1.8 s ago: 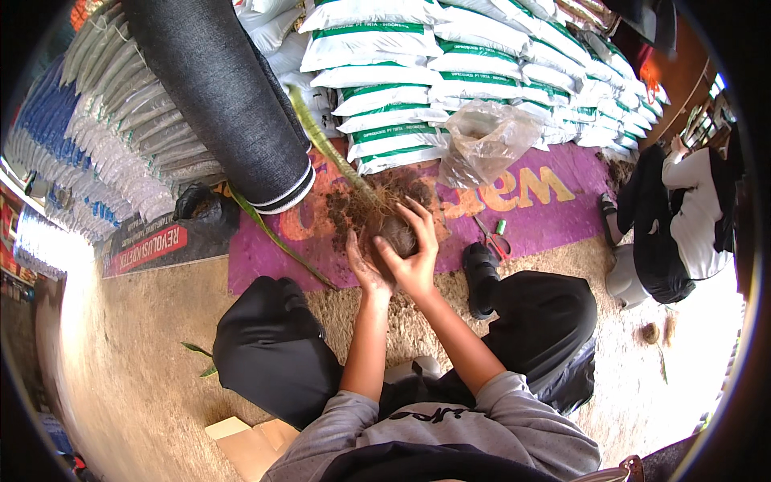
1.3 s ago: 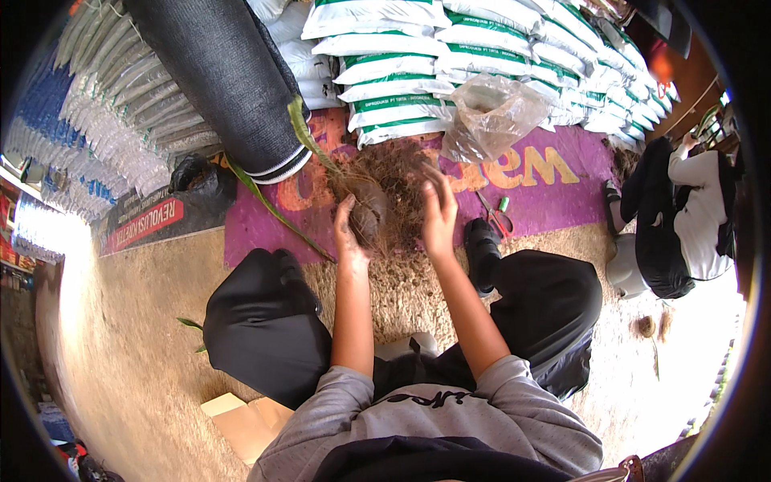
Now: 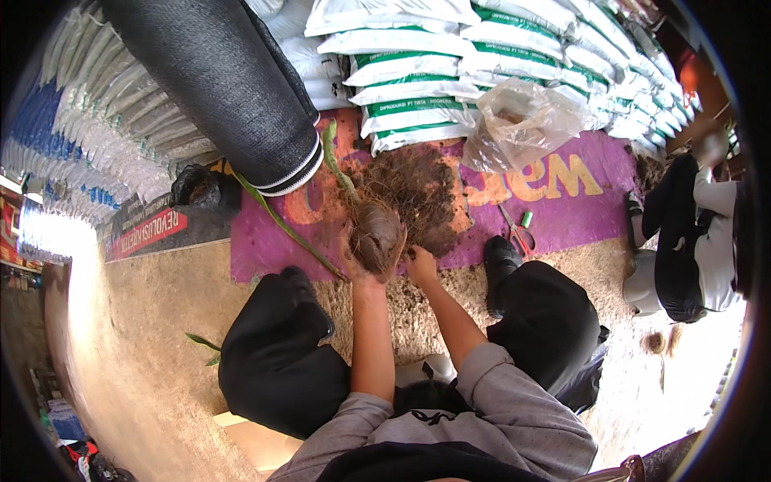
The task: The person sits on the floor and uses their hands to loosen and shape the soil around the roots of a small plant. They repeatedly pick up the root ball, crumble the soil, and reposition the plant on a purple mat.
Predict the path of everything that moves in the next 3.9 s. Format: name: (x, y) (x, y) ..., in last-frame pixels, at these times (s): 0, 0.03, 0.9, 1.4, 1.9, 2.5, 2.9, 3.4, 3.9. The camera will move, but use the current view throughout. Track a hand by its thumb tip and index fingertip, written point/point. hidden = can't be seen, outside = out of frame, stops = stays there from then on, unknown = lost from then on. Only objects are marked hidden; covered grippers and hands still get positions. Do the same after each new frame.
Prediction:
small green plant with soil and fiber root ball: (373, 231) (374, 231) (359, 218) (357, 165) (364, 140) (364, 149) (374, 133) (373, 130) (391, 151)
left hand: (342, 222)/(366, 203) (341, 220)/(365, 201) (316, 186)/(352, 160) (323, 151)/(351, 129) (332, 131)/(355, 113) (334, 141)/(358, 125) (341, 116)/(369, 104) (343, 112)/(369, 103) (372, 132)/(387, 126)
right hand: (406, 251)/(408, 246) (407, 241)/(409, 239) (392, 267)/(363, 209) (381, 160)/(372, 118) (396, 310)/(403, 313) (410, 370)/(421, 376) (437, 132)/(422, 126) (417, 101)/(402, 97) (412, 181)/(391, 179)

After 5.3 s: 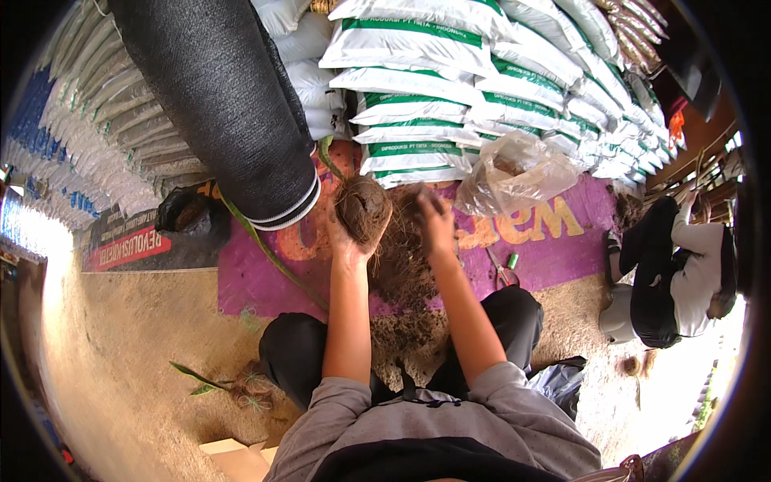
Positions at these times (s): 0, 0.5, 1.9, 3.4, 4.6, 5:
small green plant with soil and fiber root ball: (360, 207) (382, 204) (399, 196) (402, 203) (384, 199) (386, 203)
left hand: (334, 190)/(360, 176) (355, 188)/(381, 177) (351, 173)/(376, 161) (386, 187)/(397, 177) (354, 179)/(374, 167) (359, 178)/(380, 171)
right hand: (414, 202)/(418, 196) (409, 217)/(410, 194) (421, 227)/(419, 173) (400, 223)/(408, 171) (386, 229)/(407, 174) (399, 223)/(408, 175)

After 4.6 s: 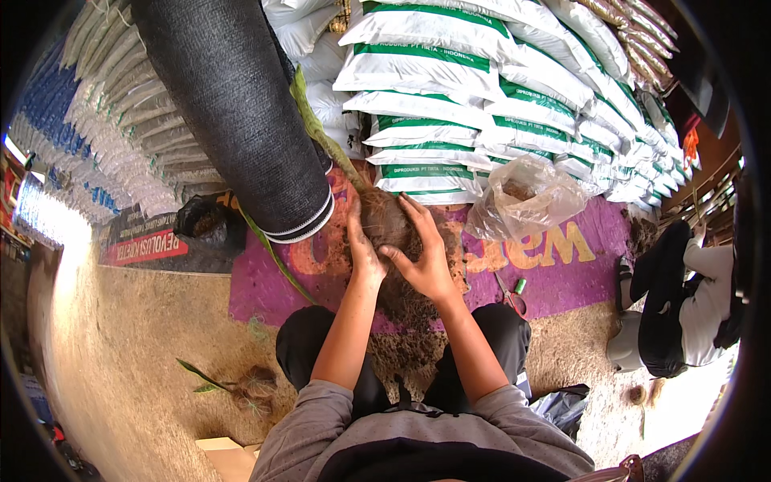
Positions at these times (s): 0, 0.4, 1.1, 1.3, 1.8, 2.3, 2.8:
small green plant with soil and fiber root ball: (383, 222) (385, 225) (369, 225) (376, 228) (394, 231) (399, 221) (405, 226)
left hand: (355, 201)/(376, 191) (361, 200)/(382, 194) (340, 198)/(369, 192) (343, 200)/(374, 194) (365, 204)/(394, 198) (361, 206)/(392, 197) (371, 208)/(397, 197)
right hand: (384, 250)/(404, 199) (395, 246)/(405, 199) (391, 267)/(410, 197) (385, 271)/(386, 211) (386, 255)/(398, 212) (392, 232)/(415, 196) (405, 233)/(423, 205)

